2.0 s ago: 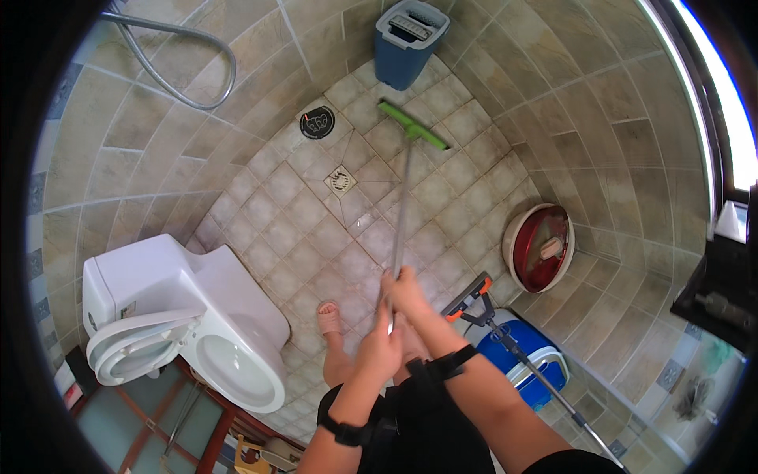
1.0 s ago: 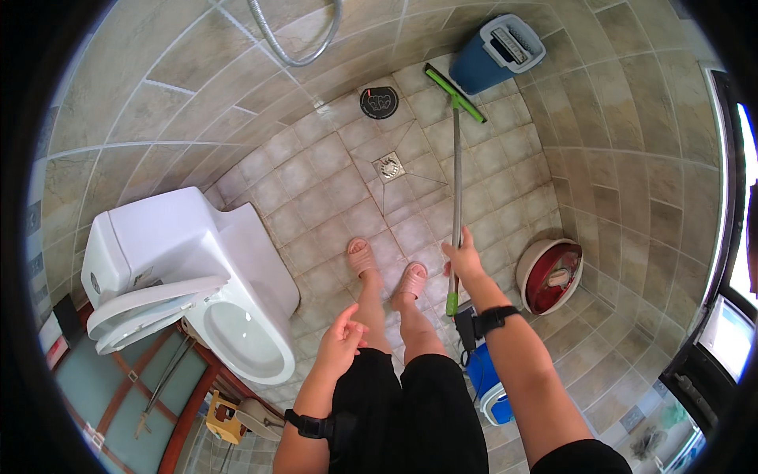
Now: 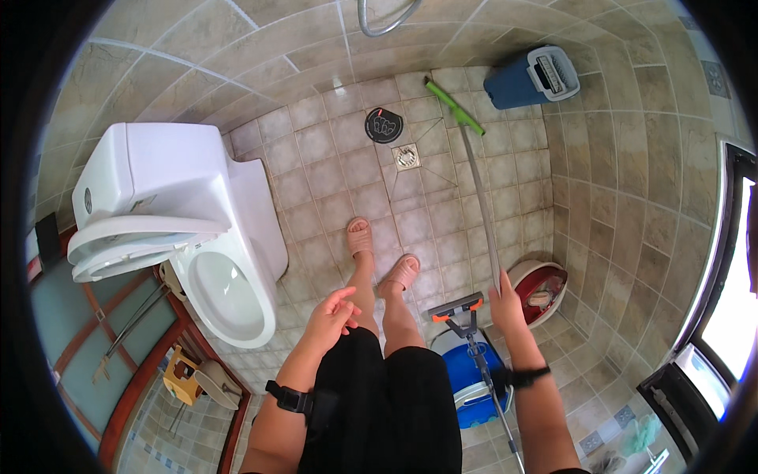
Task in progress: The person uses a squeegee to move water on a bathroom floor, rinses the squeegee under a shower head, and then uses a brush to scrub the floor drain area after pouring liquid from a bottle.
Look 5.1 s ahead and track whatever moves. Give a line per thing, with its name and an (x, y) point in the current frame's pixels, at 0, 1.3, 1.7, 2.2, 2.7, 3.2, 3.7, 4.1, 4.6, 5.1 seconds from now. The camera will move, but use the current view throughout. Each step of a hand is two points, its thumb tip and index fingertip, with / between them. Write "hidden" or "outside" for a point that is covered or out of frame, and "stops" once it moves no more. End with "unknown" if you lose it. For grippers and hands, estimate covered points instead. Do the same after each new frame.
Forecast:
green floor squeegee with metal handle: (456, 110) (399, 96) (397, 98) (394, 92) (397, 142) (364, 113) (415, 191) (453, 230) (507, 240) (494, 248)
round black drain cover: (384, 124) (384, 124) (384, 124) (384, 124) (387, 160) (397, 190) (401, 215) (407, 214) (286, 267) (286, 267)
left hand: (351, 305)/(353, 291) (356, 304)/(360, 292) (357, 301)/(362, 291) (353, 302)/(360, 291) (351, 316)/(356, 303) (342, 338)/(347, 323) (327, 355)/(330, 339) (332, 376)/(333, 358) (333, 377)/(333, 359) (315, 393)/(311, 376)
right hand: (490, 290)/(503, 268) (479, 267)/(483, 237) (472, 264)/(478, 237) (478, 254)/(482, 224) (485, 318)/(485, 281) (447, 269)/(447, 237) (531, 341)/(531, 309) (500, 362)/(503, 335) (519, 360)/(530, 337) (511, 363)/(519, 341)

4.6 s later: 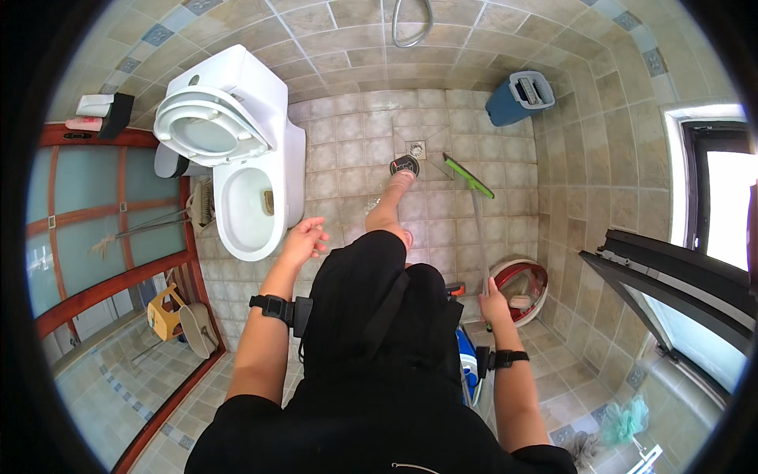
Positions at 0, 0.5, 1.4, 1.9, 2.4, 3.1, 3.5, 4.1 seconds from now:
green floor squeegee with metal handle: (471, 181) (460, 184) (450, 203) (417, 194) (334, 170) (317, 186) (327, 180) (346, 156)
left hand: (319, 228)/(324, 220) (299, 249)/(301, 241) (287, 251)/(288, 244) (282, 268)/(283, 262) (269, 284)/(272, 279) (255, 282)/(258, 277) (268, 276)/(272, 271) (249, 251)/(253, 246)
right hand: (482, 297)/(493, 278) (473, 297)/(483, 281) (467, 305)/(478, 287) (463, 308)/(470, 288) (438, 242)/(427, 228) (421, 215)/(405, 209) (444, 196)/(426, 191) (474, 200)/(457, 190)

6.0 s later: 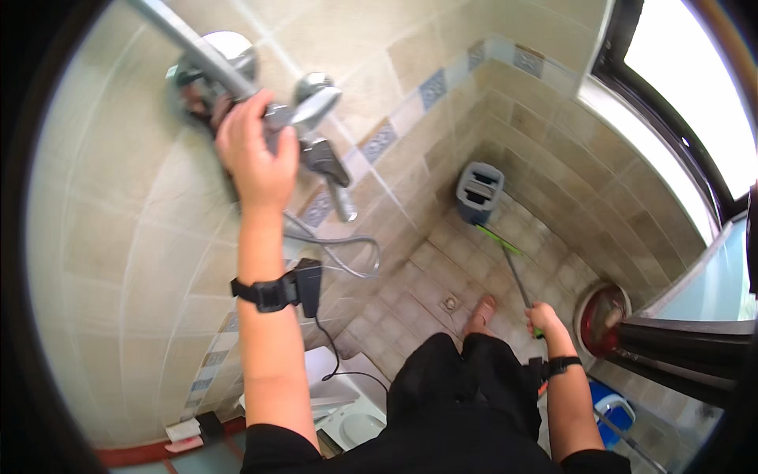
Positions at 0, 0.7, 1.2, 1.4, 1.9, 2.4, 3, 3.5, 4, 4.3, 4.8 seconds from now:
green floor squeegee with metal handle: (501, 242) (540, 249) (534, 203) (547, 221) (530, 243) (489, 226) (503, 218) (466, 215) (424, 271) (400, 293) (346, 362)
left hand: (277, 130)/(263, 97) (267, 128)/(254, 103) (261, 129)/(253, 103) (275, 127)/(264, 102) (272, 126)/(262, 99) (265, 132)/(254, 103) (246, 144)/(237, 126) unknown
right hand: (526, 314)/(527, 314) (545, 299)/(547, 305) (555, 265)/(551, 271) (559, 279)/(560, 286) (555, 287)/(555, 288) (528, 271)/(532, 277) (555, 227)/(556, 227) (484, 294)/(496, 276) (451, 368)/(455, 346) (464, 366)/(460, 345) (521, 433)/(498, 410)

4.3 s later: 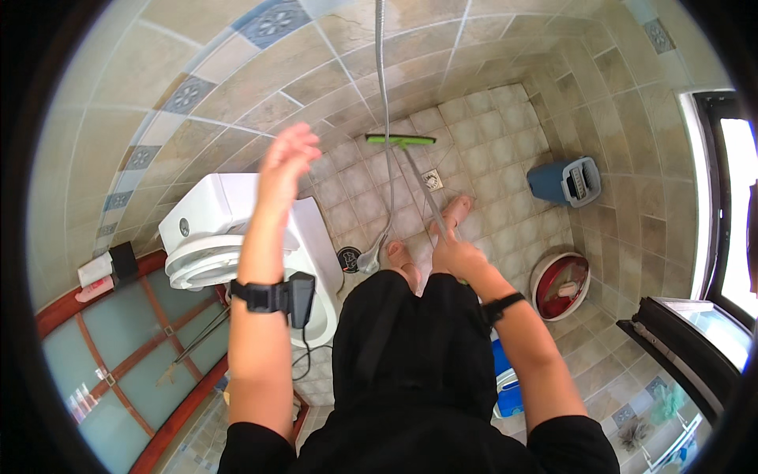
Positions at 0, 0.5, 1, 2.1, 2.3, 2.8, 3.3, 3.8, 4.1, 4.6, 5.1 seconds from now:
green floor squeegee with metal handle: (400, 141) (321, 188) (336, 229) (531, 273) (532, 277) (457, 330) (439, 377) (453, 376) stops
chrome shower head with hose: (371, 255) (371, 255) (371, 251) (418, 284) (432, 267) (463, 264) (451, 303) (462, 362) (495, 404) (472, 294) (477, 103)
left hand: (307, 146)/(309, 126) (347, 267)/(342, 262) (346, 235)/(321, 224) (343, 338)/(340, 314) (354, 334)/(354, 308) (376, 312)/(391, 288) (391, 328)/(407, 308) (450, 465)/(462, 446) outside (125, 456)/(103, 426) (429, 220)/(421, 188)
right hand: (452, 258)/(455, 231) (513, 373)/(498, 333) (554, 469)/(540, 443) (524, 370)/(523, 370) (513, 378)/(513, 379) (478, 452)/(483, 447) (475, 464)/(475, 463) (498, 409)/(499, 405) (468, 350)/(441, 349) (481, 289)/(477, 292) (469, 232)/(481, 210)

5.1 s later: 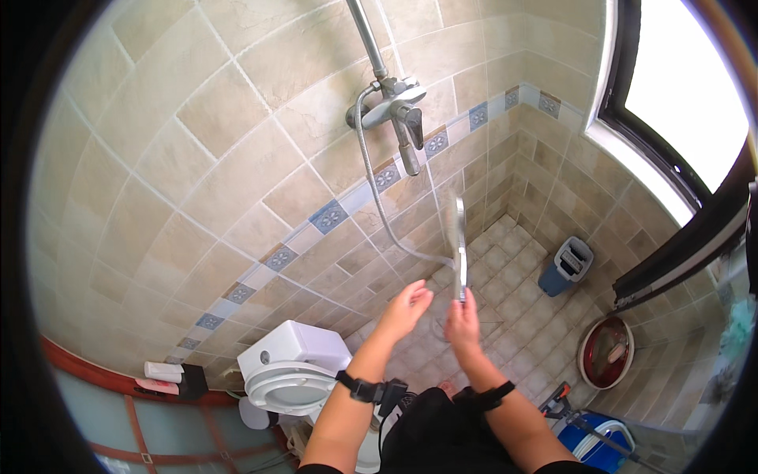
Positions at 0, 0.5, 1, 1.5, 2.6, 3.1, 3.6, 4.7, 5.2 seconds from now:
chrome shower head with hose: (459, 243) (327, 162) (326, 29) (339, 6) (346, 40) hidden hidden hidden hidden
left hand: (424, 297)/(419, 287) (349, 222)/(353, 219) (312, 86)/(306, 71) (327, 69)/(315, 45) (348, 78)/(335, 49) (373, 224)/(359, 198) (359, 411)/(329, 399) outside unknown
right hand: (454, 304)/(459, 292) (433, 290)/(440, 252) (478, 282)/(489, 261) (450, 274)/(456, 259) (475, 286)/(479, 274) (575, 401)/(580, 398) (566, 376)/(566, 369) outside outside

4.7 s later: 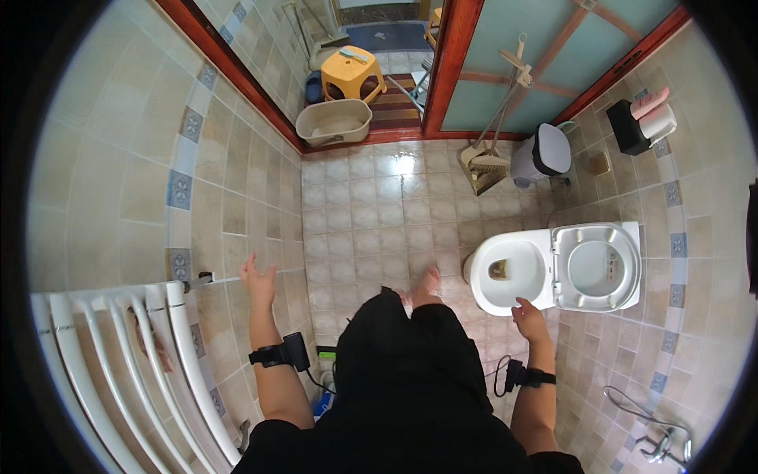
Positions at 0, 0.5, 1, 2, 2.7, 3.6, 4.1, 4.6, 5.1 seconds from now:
green toilet brush with white bristles: (566, 126) (566, 126) (566, 126) (566, 126) (566, 126) (566, 126) (548, 130) (579, 114) (578, 133)
left hand: (274, 267)/(254, 253) (254, 313)/(242, 313) (274, 367)/(275, 365) (362, 107)/(363, 110) (516, 14)/(518, 17) (539, 18)/(535, 11) (546, 19)/(542, 16) (531, 16)/(532, 12) (568, 41)/(575, 39)
right hand: (515, 309)/(518, 301) (507, 205)/(502, 198) (421, 155)/(416, 150) (487, 304)/(489, 305) (560, 197)/(561, 200) (568, 127)/(567, 130) (564, 128)/(562, 129) (583, 123)/(583, 122) (581, 168)/(576, 164)

